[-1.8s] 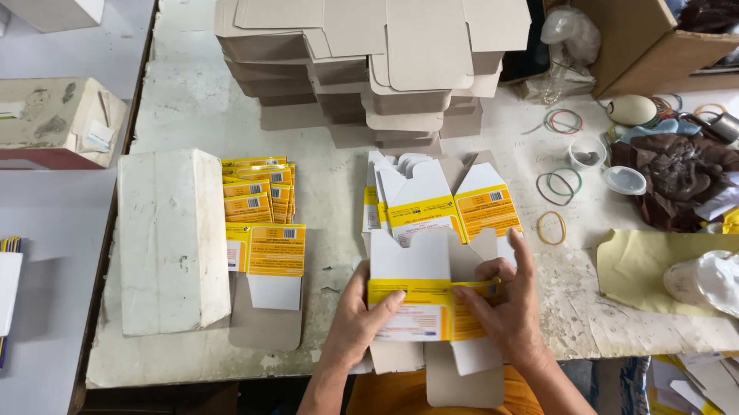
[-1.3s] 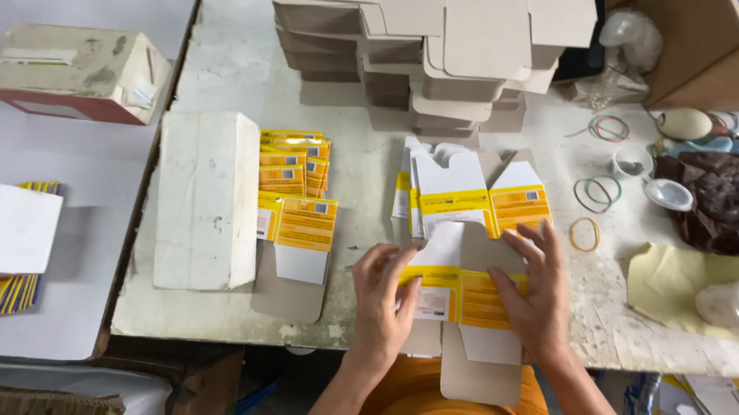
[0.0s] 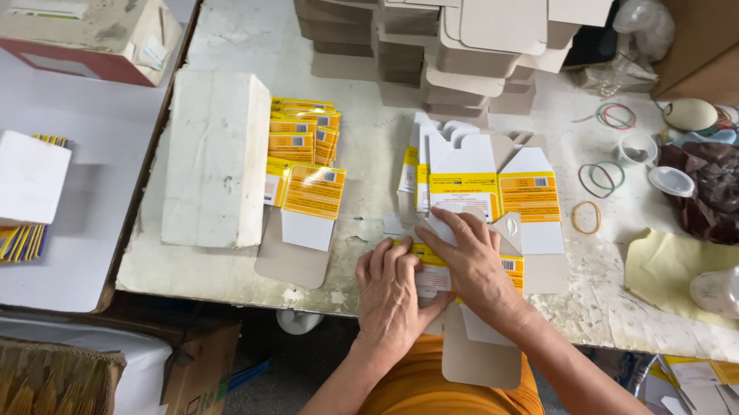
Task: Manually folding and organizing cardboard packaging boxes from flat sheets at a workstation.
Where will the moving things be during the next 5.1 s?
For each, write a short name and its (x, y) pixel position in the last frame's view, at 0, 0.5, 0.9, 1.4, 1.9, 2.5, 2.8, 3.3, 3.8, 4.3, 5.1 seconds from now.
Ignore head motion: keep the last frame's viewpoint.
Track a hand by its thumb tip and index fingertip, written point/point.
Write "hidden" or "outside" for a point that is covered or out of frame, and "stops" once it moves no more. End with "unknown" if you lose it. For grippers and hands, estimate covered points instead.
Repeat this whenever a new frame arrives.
white rectangular block: (217, 159) (217, 159) (217, 159) (217, 159) (217, 159) (222, 174) (221, 186) stops
yellow and white folding carton: (460, 280) (468, 301) (473, 318) (450, 327) (338, 242) (278, 192) (298, 195) stops
yellow and white folding carton: (497, 196) (497, 196) (497, 196) (497, 196) (497, 196) (497, 196) (497, 196) (475, 263) (476, 291) (467, 282) (460, 285)
left hand: (450, 299)/(416, 261) (434, 277)/(438, 266) (433, 284)/(438, 275) (407, 293)/(397, 287) (264, 217)/(178, 164) (265, 224)/(215, 169) (348, 236)/(345, 209) (455, 250)/(453, 206) (439, 273)/(431, 226) (441, 276)/(426, 230) (454, 303)/(421, 246)
right hand: (449, 256)/(424, 231) (493, 270)/(539, 224) (521, 281)/(554, 240) (487, 279)/(503, 225) (369, 215)/(379, 151) (330, 186)/(348, 118) (500, 249)/(565, 177) (509, 321)/(588, 222) (505, 293)/(578, 237) (503, 271)/(557, 224) (677, 274)/(651, 255)

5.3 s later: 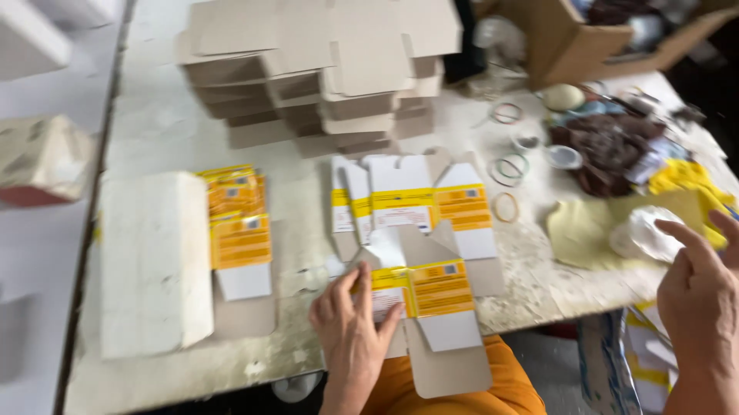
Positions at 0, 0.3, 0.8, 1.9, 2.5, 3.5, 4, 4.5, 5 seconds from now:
white rectangular block: (156, 263) (156, 263) (156, 263) (156, 263) (156, 263) (162, 246) (156, 254) (168, 249) (168, 249)
yellow and white folding carton: (411, 293) (412, 290) (416, 290) (426, 297) (446, 322) (269, 234) (244, 229) stops
yellow and white folding carton: (434, 210) (434, 210) (434, 210) (434, 210) (434, 210) (434, 210) (434, 210) (428, 232) (436, 268)
left hand: (407, 307)/(365, 264) (402, 305)/(363, 263) (408, 303)/(366, 264) (384, 300)/(380, 289) (386, 299)/(392, 298) (197, 271)/(118, 228) (209, 273)/(149, 245) (378, 248)/(334, 206) (371, 271)/(355, 227)
right hand: (680, 255)/(653, 228) (697, 268)/(666, 246) (478, 243)/(454, 231) (439, 271)/(451, 228) (474, 259)/(492, 209) (285, 203)/(287, 147) (357, 231)/(363, 154) (464, 256)/(513, 179) (461, 261)/(522, 187)

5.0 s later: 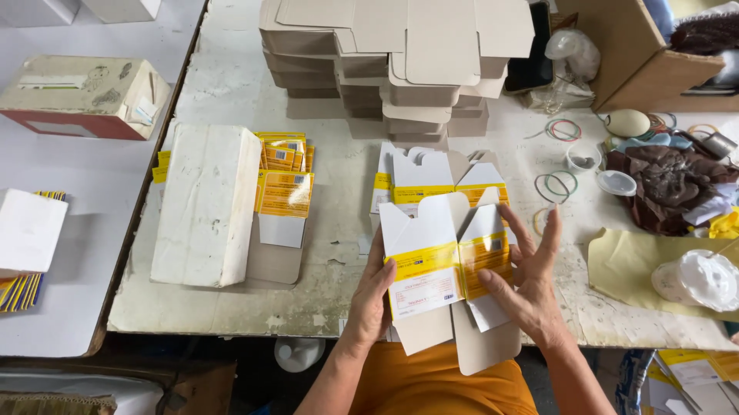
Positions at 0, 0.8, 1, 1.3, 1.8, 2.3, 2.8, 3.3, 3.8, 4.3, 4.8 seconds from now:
yellow and white folding carton: (457, 272) (453, 296) (470, 306) (437, 295) (435, 296) (439, 298) (442, 299) (450, 301) (455, 316) (383, 277) (275, 200)
left hand: (395, 261)/(385, 218) (419, 287)/(404, 244) (436, 285)/(411, 231) (402, 280)/(392, 240) (428, 303)/(401, 259) (429, 306)/(400, 265) (425, 305)/(395, 279) (420, 285)/(423, 260) (414, 281)/(416, 280) (328, 257)/(298, 223) (221, 223)/(165, 173)
right hand: (484, 270)/(558, 210) (480, 284)/(536, 218) (520, 287)/(566, 223) outside/(705, 261) (509, 267)/(485, 245) (520, 271)/(488, 260) (460, 284)/(436, 261) (476, 270)/(504, 232) (496, 264)/(524, 219) (409, 252)/(426, 190) (298, 183)/(312, 134)

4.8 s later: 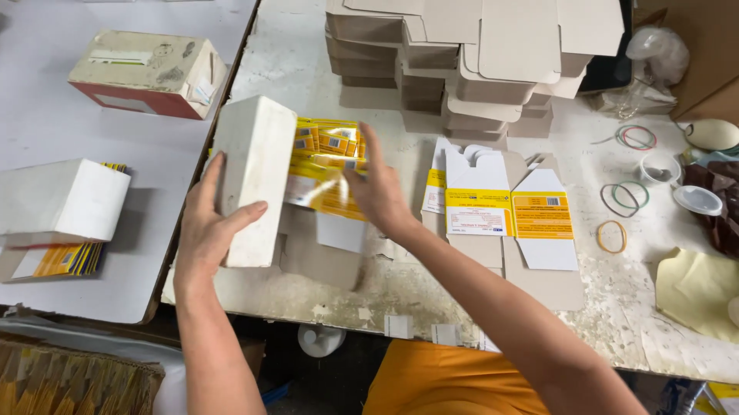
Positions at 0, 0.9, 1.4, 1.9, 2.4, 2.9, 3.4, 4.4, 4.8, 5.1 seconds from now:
yellow and white folding carton: (512, 216) (507, 230) (488, 283) (486, 304) (488, 324) (493, 298) (494, 291) (488, 299) stops
left hand: (270, 210)/(219, 156) (450, 247)/(422, 202) (452, 282)/(460, 244) (460, 277)/(451, 235) (466, 296)/(476, 289) (454, 281)/(440, 237) (459, 275)/(452, 237) (482, 318)/(446, 277) stops
right hand: (345, 174)/(364, 125) (541, 266)/(609, 227) (507, 265)/(546, 213) (524, 243)/(554, 199) (537, 289)/(572, 251) (528, 281)/(589, 224) (534, 270)/(602, 216) (665, 269)/(637, 255) outside (581, 269)/(558, 249)

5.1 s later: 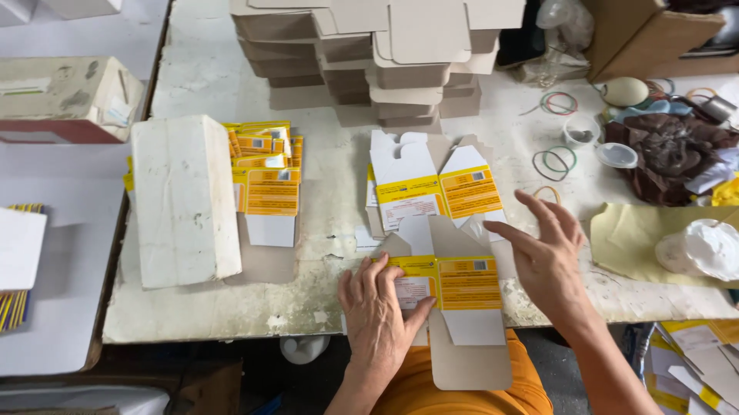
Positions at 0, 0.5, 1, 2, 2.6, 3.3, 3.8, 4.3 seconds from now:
white rectangular block: (185, 202) (185, 202) (185, 202) (185, 202) (167, 193) (187, 198) stops
yellow and white folding carton: (439, 284) (436, 282) (455, 299) (406, 275) (261, 182) (258, 189) stops
yellow and white folding carton: (441, 197) (441, 197) (441, 197) (441, 197) (441, 197) (436, 208) (454, 297) (455, 303)
left hand: (433, 302)/(396, 269) (431, 301)/(394, 270) (414, 283)/(420, 273) (355, 264)/(352, 255) (189, 231)/(145, 182) (383, 237)/(347, 199) (410, 261)/(418, 216) (433, 284)/(442, 274)
right hand: (518, 242)/(494, 226) (438, 264)/(400, 240) (478, 263)/(516, 214) (429, 251)/(452, 182) (285, 162)/(289, 109) (484, 221)/(531, 168) (456, 255)/(482, 193) (495, 251)/(523, 210)

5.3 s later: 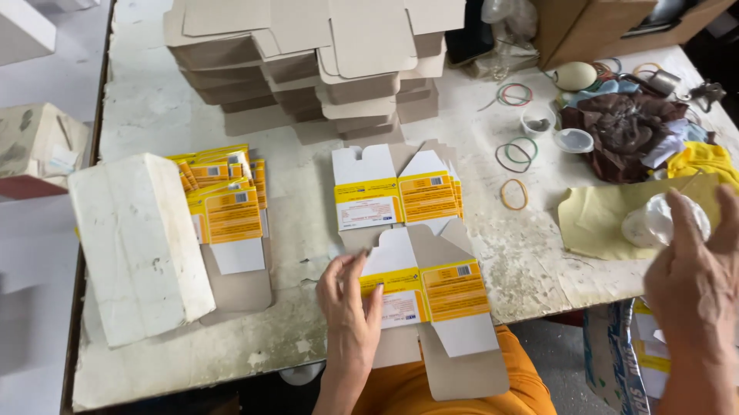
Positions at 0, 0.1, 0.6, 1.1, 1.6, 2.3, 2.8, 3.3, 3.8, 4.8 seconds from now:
yellow and white folding carton: (421, 295) (421, 295) (420, 295) (414, 298) (422, 306) (423, 338) (319, 255) (220, 211) stops
yellow and white folding carton: (398, 201) (398, 201) (398, 201) (398, 201) (398, 201) (398, 201) (398, 201) (398, 201) (402, 204) (424, 288)
left hand: (378, 288)/(363, 252) (381, 294)/(369, 263) (410, 309)/(372, 269) (408, 316)/(370, 290) (387, 302)/(389, 289) (361, 302)/(368, 303) (243, 280)/(160, 254) (186, 275)/(124, 233) (275, 265)/(233, 237) (384, 285)/(353, 236)
right hand: (663, 239)/(657, 199) (686, 255)/(674, 211) (480, 253)/(455, 237) (412, 274)/(378, 263) (442, 264)/(475, 212) (448, 267)/(465, 216) (348, 233)/(354, 160) (249, 186)/(233, 134) (415, 237)/(436, 161) (449, 278)/(490, 205)

